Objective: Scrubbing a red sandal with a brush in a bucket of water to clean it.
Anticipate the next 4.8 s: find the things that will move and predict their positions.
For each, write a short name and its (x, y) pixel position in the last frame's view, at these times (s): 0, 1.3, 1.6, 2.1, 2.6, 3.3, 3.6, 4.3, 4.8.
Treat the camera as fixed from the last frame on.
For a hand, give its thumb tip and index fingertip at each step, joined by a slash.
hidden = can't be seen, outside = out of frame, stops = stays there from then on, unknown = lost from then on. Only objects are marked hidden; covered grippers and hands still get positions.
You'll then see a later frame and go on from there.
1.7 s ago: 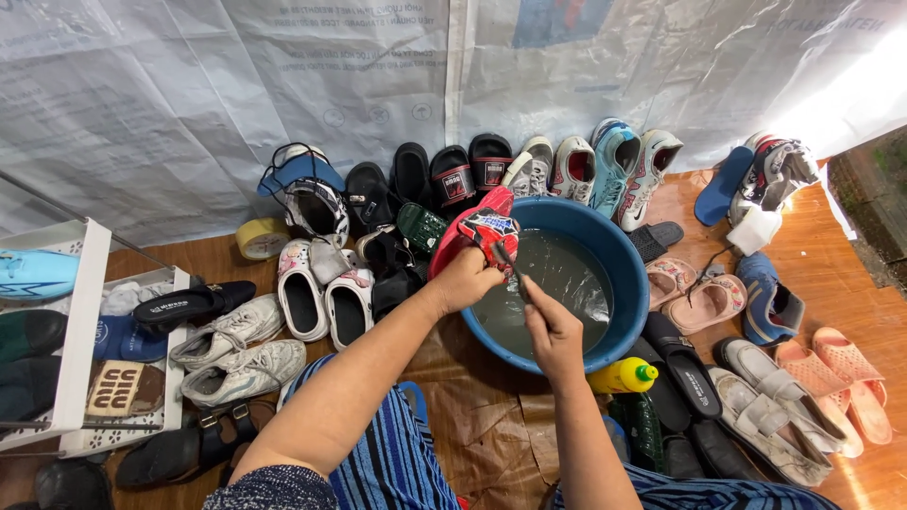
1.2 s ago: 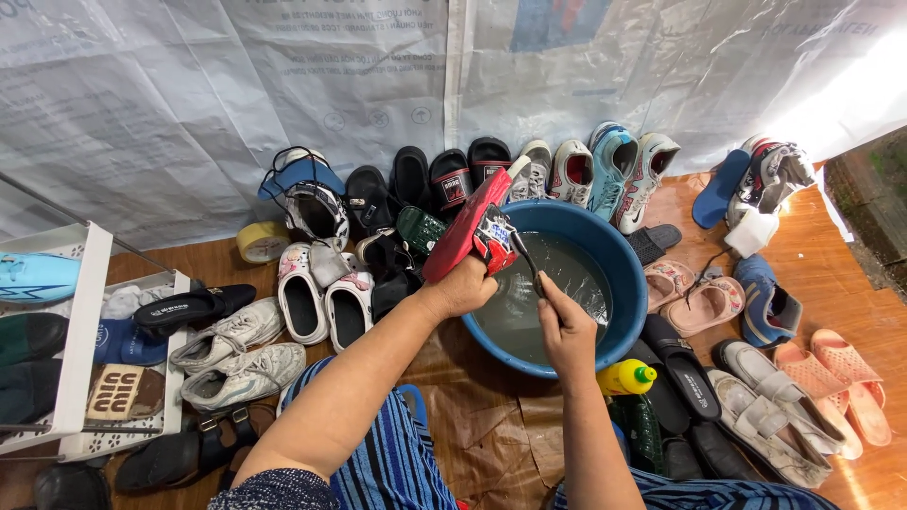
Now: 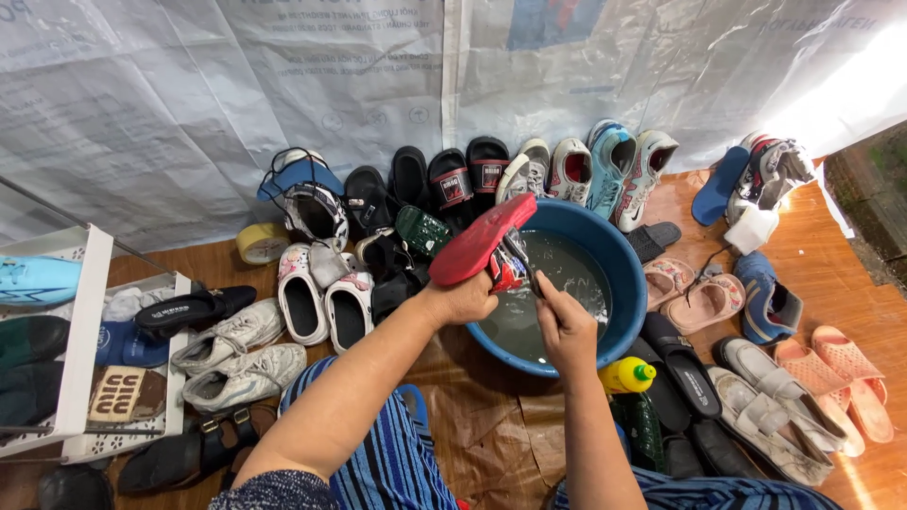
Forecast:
red sandal with printed strap: (485, 244) (496, 245) (490, 246) (491, 242) (497, 243) (496, 244) (494, 240) (491, 246) (499, 258)
black toothbrush: (529, 269) (549, 264) (546, 263) (533, 280) (538, 272) (537, 271) (533, 278) (531, 280) (552, 261)
left hand: (496, 287)/(511, 244) (499, 296)/(483, 297) (497, 294)/(486, 289) (495, 292)/(482, 296) (501, 294)/(493, 287) (502, 285)/(525, 249) (505, 289)/(497, 287) (497, 293)/(487, 293) (502, 306)/(492, 303)
right hand: (541, 302)/(537, 275) (562, 297)/(561, 272) (562, 298)/(557, 275) (545, 307)/(542, 282) (552, 302)/(549, 278) (550, 306)/(545, 281) (545, 307)/(542, 283) (544, 310)/(540, 286) (565, 299)/(564, 276)

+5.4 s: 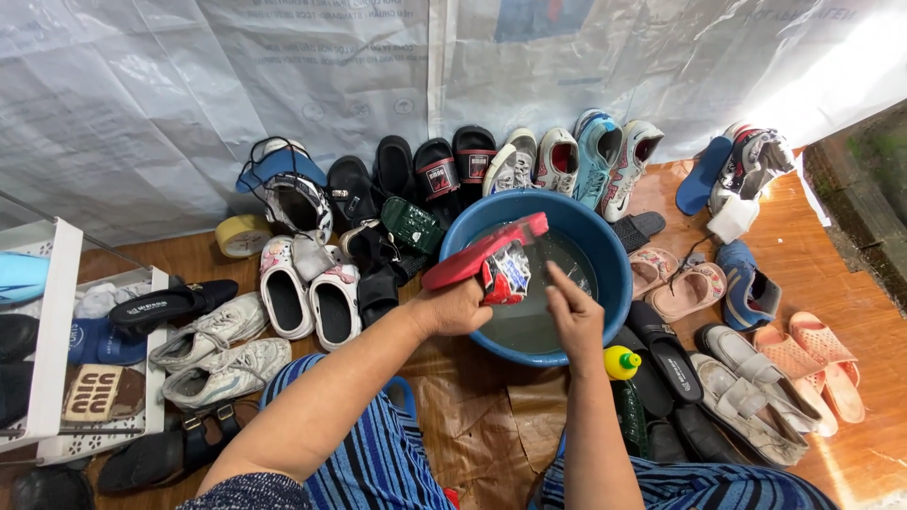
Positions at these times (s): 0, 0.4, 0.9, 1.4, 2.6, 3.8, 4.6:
red sandal with printed strap: (488, 256) (484, 253) (471, 251) (464, 250) (491, 275) (474, 252) (479, 244)
black toothbrush: (540, 258) (523, 261) (497, 278) (521, 260) (528, 267) (570, 294) (503, 264)
left hand: (483, 306)/(502, 267) (480, 304)/(486, 281) (476, 296)/(469, 298) (473, 281)/(486, 258) (503, 282)/(524, 260) (463, 270)/(459, 268) (461, 258)/(460, 256)
right hand: (552, 291)/(554, 267) (540, 297)/(538, 273) (515, 308)/(512, 284) (536, 296)/(534, 272) (525, 286)/(518, 290) (568, 316)/(577, 309) (505, 294)/(506, 269)

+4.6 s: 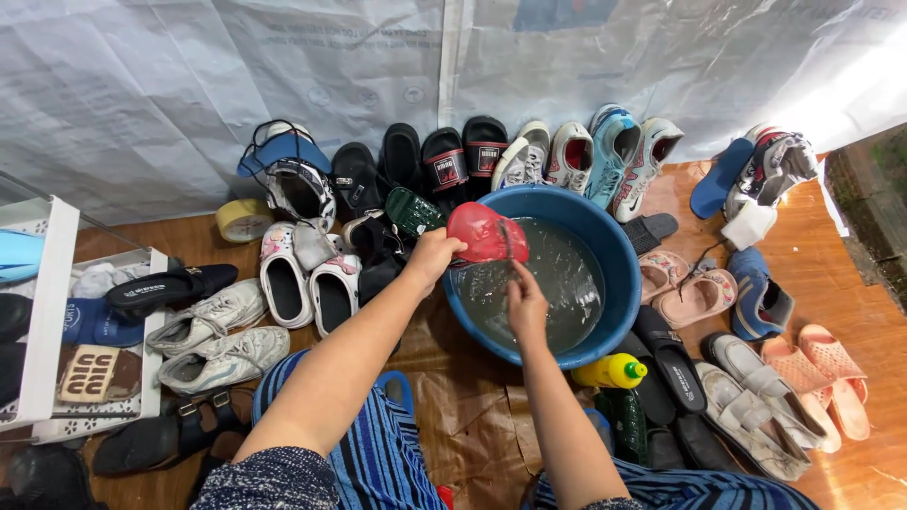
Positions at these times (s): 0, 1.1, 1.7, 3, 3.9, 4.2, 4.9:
red sandal with printed strap: (486, 234) (483, 231) (462, 213) (489, 224) (500, 238) (496, 231) (478, 221)
black toothbrush: (510, 255) (562, 307) (480, 250) (518, 246) (539, 251) (542, 309) (538, 255)
left hand: (467, 247)/(466, 245) (463, 239)/(463, 235) (445, 219)/(444, 215) (465, 232)/(463, 221) (475, 256)/(480, 245) (472, 245)/(477, 233) (454, 226)/(453, 218)
right hand: (511, 285)/(512, 260) (560, 327)/(554, 327) (496, 294)/(493, 267) (525, 285)/(524, 260) (542, 285)/(543, 261) (545, 323)/(546, 330) (541, 290)/(541, 269)

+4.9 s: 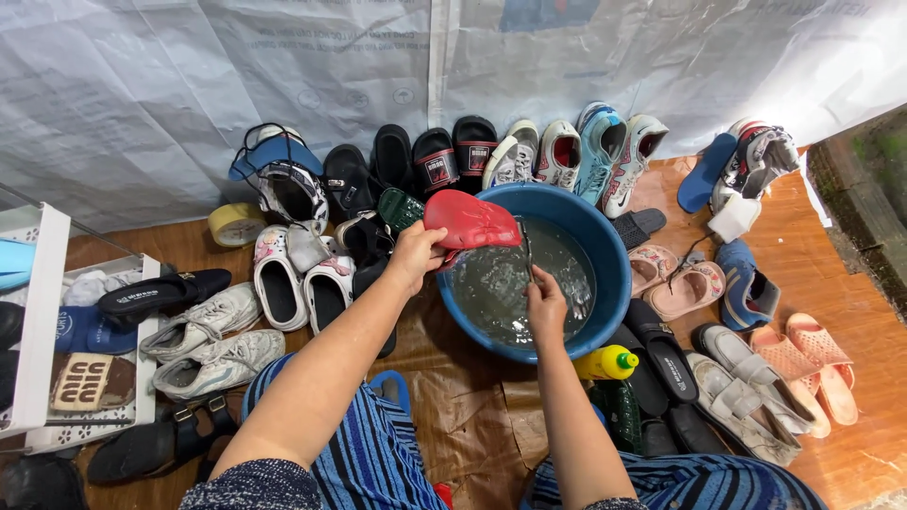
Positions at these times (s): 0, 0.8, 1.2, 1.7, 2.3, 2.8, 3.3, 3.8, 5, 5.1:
red sandal with printed strap: (469, 222) (457, 233) (463, 233) (464, 235) (468, 264) (462, 248) (465, 241) (463, 238) (452, 229) (452, 230)
black toothbrush: (529, 255) (531, 261) (530, 260) (531, 263) (522, 256) (517, 309) (494, 254) (499, 256) (478, 267) (485, 255)
left hand: (445, 227)/(444, 220) (417, 210)/(413, 214) (417, 202)/(420, 212) (449, 220)/(452, 224) (454, 271)/(465, 250) (457, 267)/(465, 243) (461, 264)/(468, 237) (460, 258)/(467, 231) (450, 241)/(456, 223) (452, 246)/(457, 227)
right hand: (532, 289)/(531, 269) (532, 292)/(532, 275) (532, 286)/(533, 270) (534, 288)/(534, 271) (526, 288)/(525, 269) (531, 329)/(525, 313) (503, 288)/(500, 264) (508, 292)/(505, 268) (491, 299)/(485, 278) (500, 295)/(496, 275)

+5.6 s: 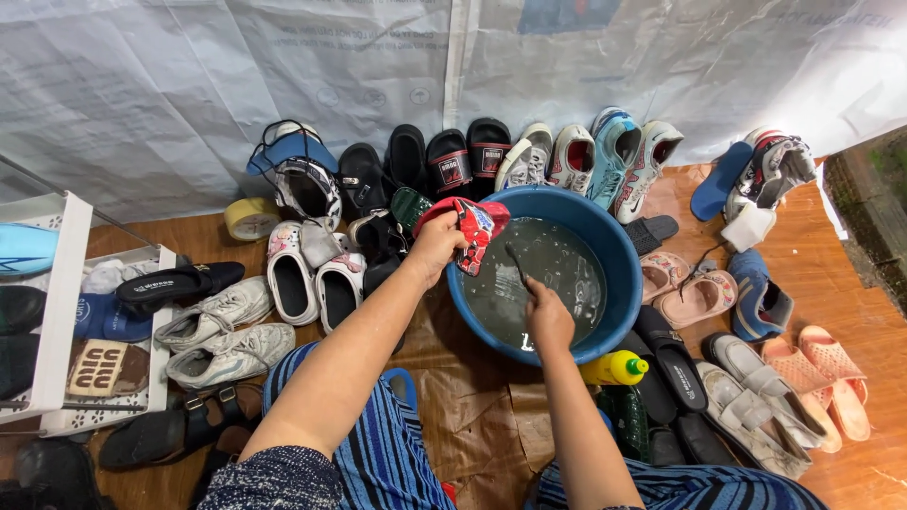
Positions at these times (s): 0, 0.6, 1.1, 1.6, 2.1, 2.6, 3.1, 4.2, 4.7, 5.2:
red sandal with printed strap: (471, 227) (470, 232) (486, 241) (479, 231) (475, 233) (473, 237) (475, 231) (471, 226) stops
black toothbrush: (519, 271) (525, 251) (510, 246) (512, 247) (536, 263) (540, 259) (503, 253) (488, 254) (498, 254) (536, 273)
left hand: (467, 245)/(477, 222) (471, 250)/(479, 223) (487, 254)/(491, 237) (479, 245)/(483, 223) (474, 242)/(475, 220) (475, 224)/(476, 222) (469, 205)/(477, 211) (458, 196)/(473, 211) (455, 191)/(469, 208) (454, 190)/(468, 206)
right hand: (534, 303)/(528, 282) (542, 283)/(538, 259) (526, 279)/(522, 256) (525, 282)/(523, 261) (547, 296)/(544, 276) (550, 293)/(547, 273) (518, 287)/(516, 263) (508, 287)/(504, 268) (517, 288)/(512, 269) (550, 302)/(546, 287)

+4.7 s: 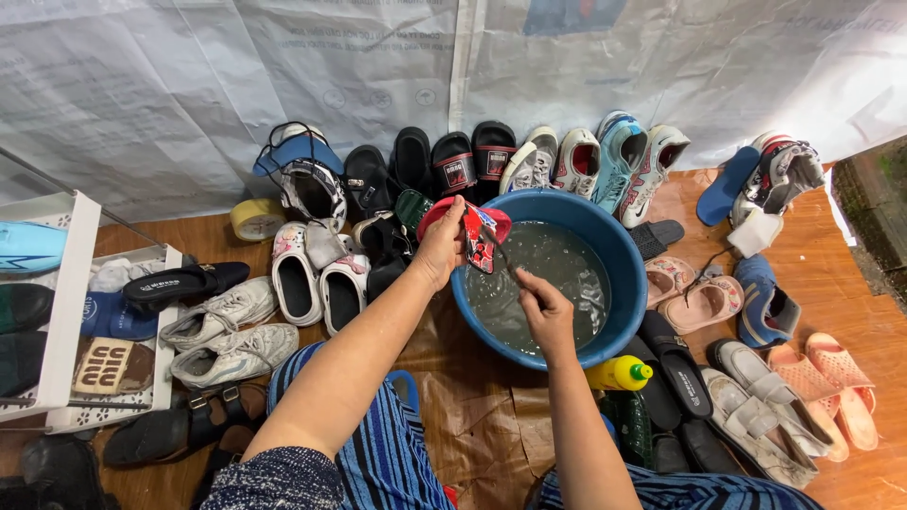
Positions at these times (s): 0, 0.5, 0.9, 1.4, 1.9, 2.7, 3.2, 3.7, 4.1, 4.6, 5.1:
red sandal with printed strap: (475, 228) (474, 230) (471, 228) (476, 230) (475, 229) (487, 238) (486, 237) (487, 232) (502, 262) (499, 277) (495, 262)
black toothbrush: (505, 258) (542, 278) (526, 290) (517, 255) (512, 265) (517, 265) (537, 258) (535, 264) (544, 261) (537, 262) (559, 280)
left hand: (462, 195)/(476, 212) (461, 193)/(476, 210) (459, 193)/(473, 208) (472, 195)/(481, 210) (478, 231)/(471, 208) (487, 243)/(480, 210) (485, 253)/(491, 210) (474, 250)/(480, 213) (476, 267)/(491, 231) (491, 284)/(503, 266) (495, 255)/(494, 252)
right hand: (523, 292)/(518, 273) (557, 307)/(553, 292) (540, 318)/(537, 301) (534, 294)/(533, 275) (534, 298)/(531, 281) (538, 296)/(535, 277) (553, 297)/(551, 275) (555, 304)/(549, 284) (548, 295)/(546, 280) (517, 291)/(522, 289) (564, 307)/(565, 303)

